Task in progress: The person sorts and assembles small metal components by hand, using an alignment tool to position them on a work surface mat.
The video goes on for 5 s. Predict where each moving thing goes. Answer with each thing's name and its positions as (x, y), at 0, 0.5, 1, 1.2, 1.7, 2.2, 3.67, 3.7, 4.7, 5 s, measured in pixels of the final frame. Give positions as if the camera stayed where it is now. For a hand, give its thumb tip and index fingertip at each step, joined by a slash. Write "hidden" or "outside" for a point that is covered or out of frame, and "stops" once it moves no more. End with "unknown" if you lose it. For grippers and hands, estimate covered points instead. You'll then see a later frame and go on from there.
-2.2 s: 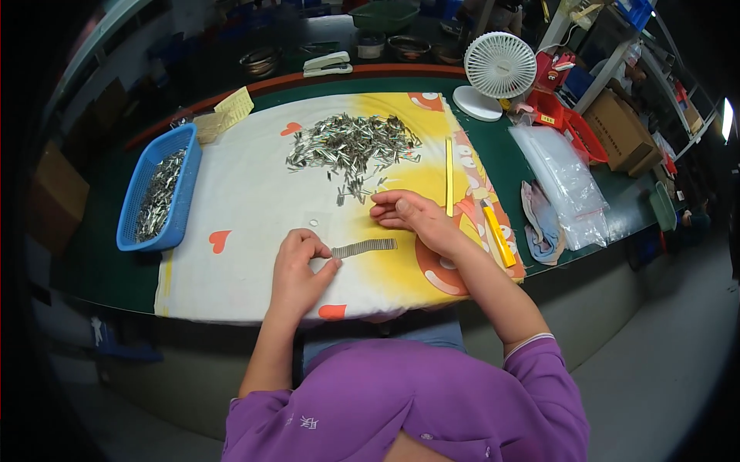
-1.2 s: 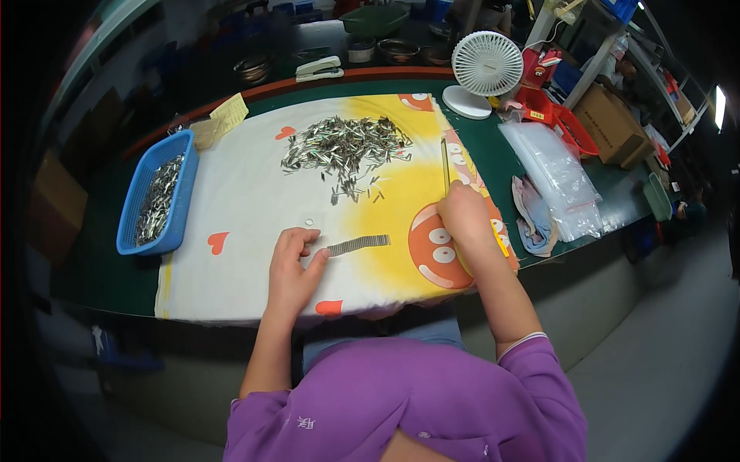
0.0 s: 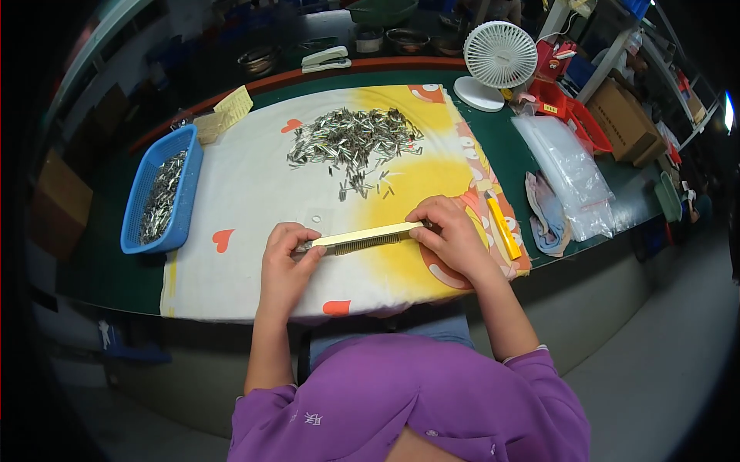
flat gold alignment bar: (367, 234) (369, 241) (369, 252) (369, 252) (370, 255) stops
row of small metal pins: (364, 245) (364, 245) (367, 254) (368, 255) (368, 257) (368, 251) (369, 260) stops
left hand: (318, 252)/(315, 240) (322, 256)/(317, 249) (326, 264)/(322, 257) (329, 263)/(327, 256) (330, 266)/(328, 259) (330, 265)/(328, 259) (334, 272)/(330, 264) (334, 272)/(330, 265) (336, 269)/(331, 263) (336, 266)/(334, 262)
right hand: (416, 233)/(414, 221) (416, 240)/(415, 229) (415, 248)/(418, 239) (408, 252)/(411, 243) (410, 252)/(413, 243) (410, 252)/(412, 244) (414, 256)/(416, 249) stops

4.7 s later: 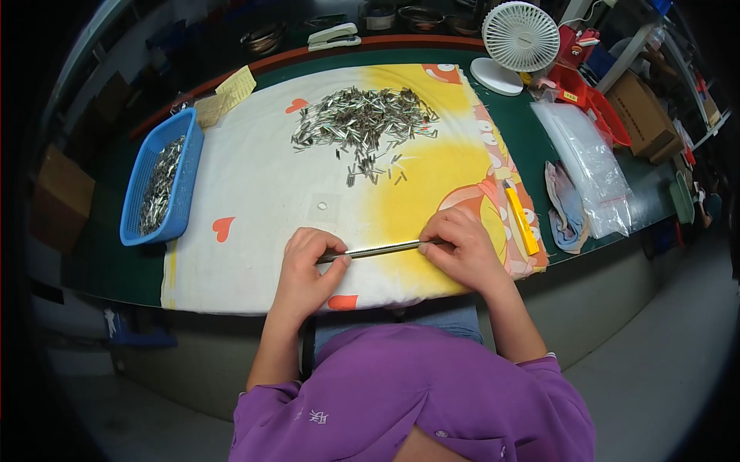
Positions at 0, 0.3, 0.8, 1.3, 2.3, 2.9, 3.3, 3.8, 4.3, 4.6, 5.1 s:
yellow utility knife: (521, 219) (521, 219) (521, 219) (521, 219) (521, 219) (521, 219) (521, 219) (518, 214) (472, 267) (354, 305) (344, 302)
left hand: (342, 260)/(337, 253) (343, 256)/(340, 253) (341, 252)/(336, 251) (327, 247)/(324, 245) (327, 251)/(326, 249) (327, 269)/(326, 266) (304, 264)/(302, 261) (290, 282)/(287, 281) (301, 290)/(295, 284) (305, 292)/(298, 290) (306, 295)/(298, 298)
right hand: (426, 246)/(430, 239) (425, 247)/(428, 239) (424, 247)/(428, 239) (423, 249)/(426, 242) (423, 251)/(424, 244) (425, 256)/(425, 250) (433, 253)/(434, 245) (518, 219)/(527, 205) (469, 286)/(458, 264) (374, 330)/(353, 295) (366, 326)/(342, 296)

